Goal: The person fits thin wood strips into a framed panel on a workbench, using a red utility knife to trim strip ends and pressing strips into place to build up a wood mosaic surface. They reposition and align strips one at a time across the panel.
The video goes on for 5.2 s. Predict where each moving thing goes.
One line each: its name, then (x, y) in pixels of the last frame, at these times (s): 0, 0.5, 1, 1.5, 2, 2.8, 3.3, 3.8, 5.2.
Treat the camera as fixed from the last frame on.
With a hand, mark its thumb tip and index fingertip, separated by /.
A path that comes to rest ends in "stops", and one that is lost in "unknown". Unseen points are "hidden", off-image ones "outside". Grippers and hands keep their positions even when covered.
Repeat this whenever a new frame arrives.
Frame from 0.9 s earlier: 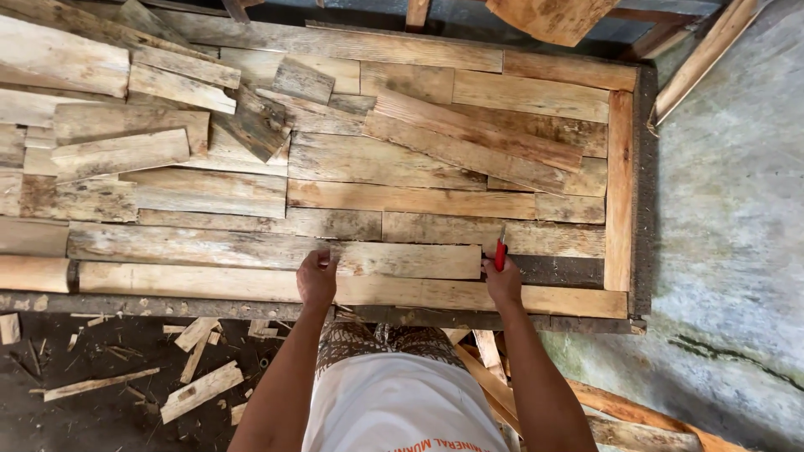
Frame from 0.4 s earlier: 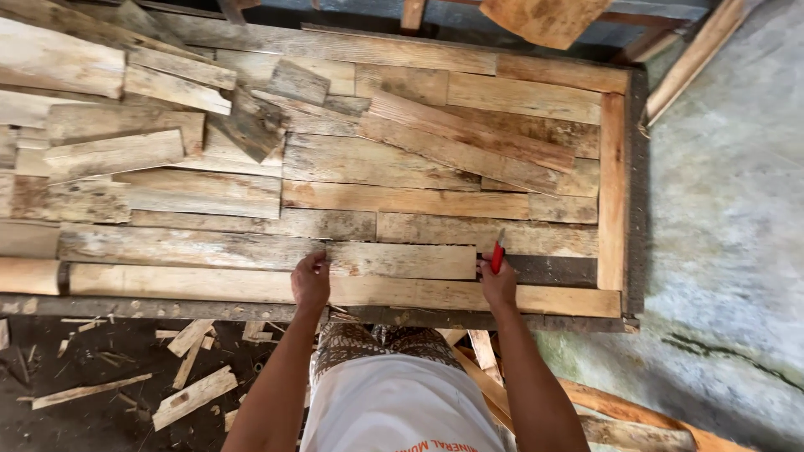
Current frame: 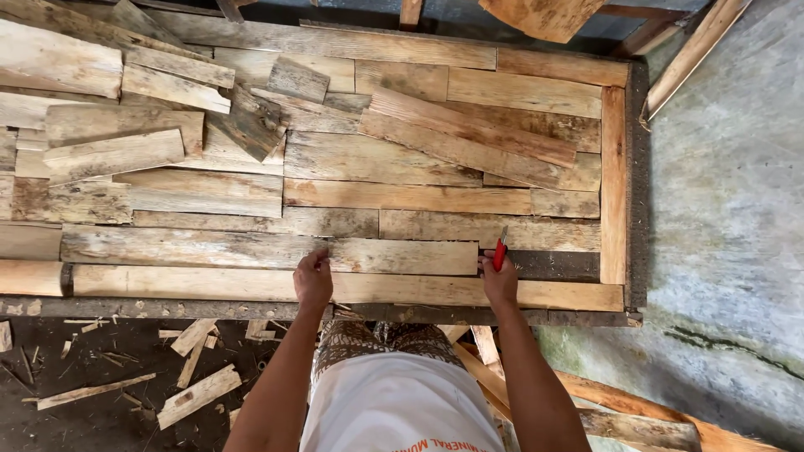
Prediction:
left hand: (326, 259)/(327, 250) (327, 261)/(328, 252) (330, 260)/(328, 252) (332, 261)/(331, 253) (334, 264)/(333, 254) (337, 264)/(332, 259) (391, 281)/(392, 259) (404, 293)/(406, 268) (463, 271)/(472, 246)

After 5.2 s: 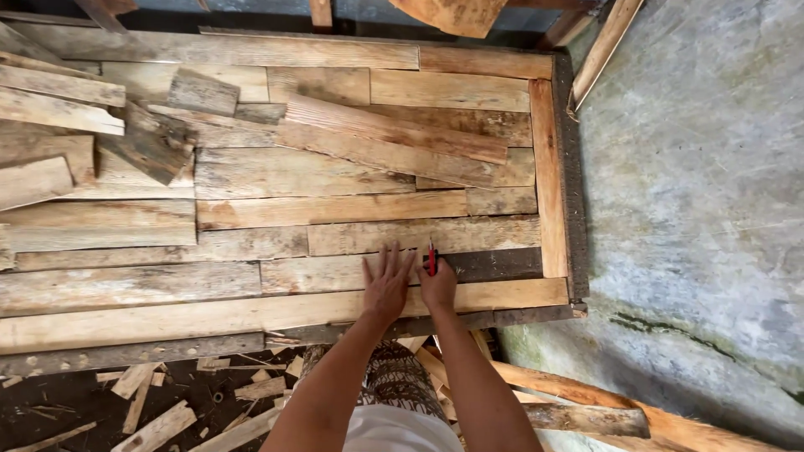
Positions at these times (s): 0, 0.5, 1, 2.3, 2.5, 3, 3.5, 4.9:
right hand: (416, 266)/(427, 267) (430, 277)/(443, 260) (432, 276)/(443, 260) (427, 288)/(437, 263) (427, 289)/(436, 263) (426, 292)/(436, 262) (425, 293)/(436, 262) (430, 287)/(439, 260)

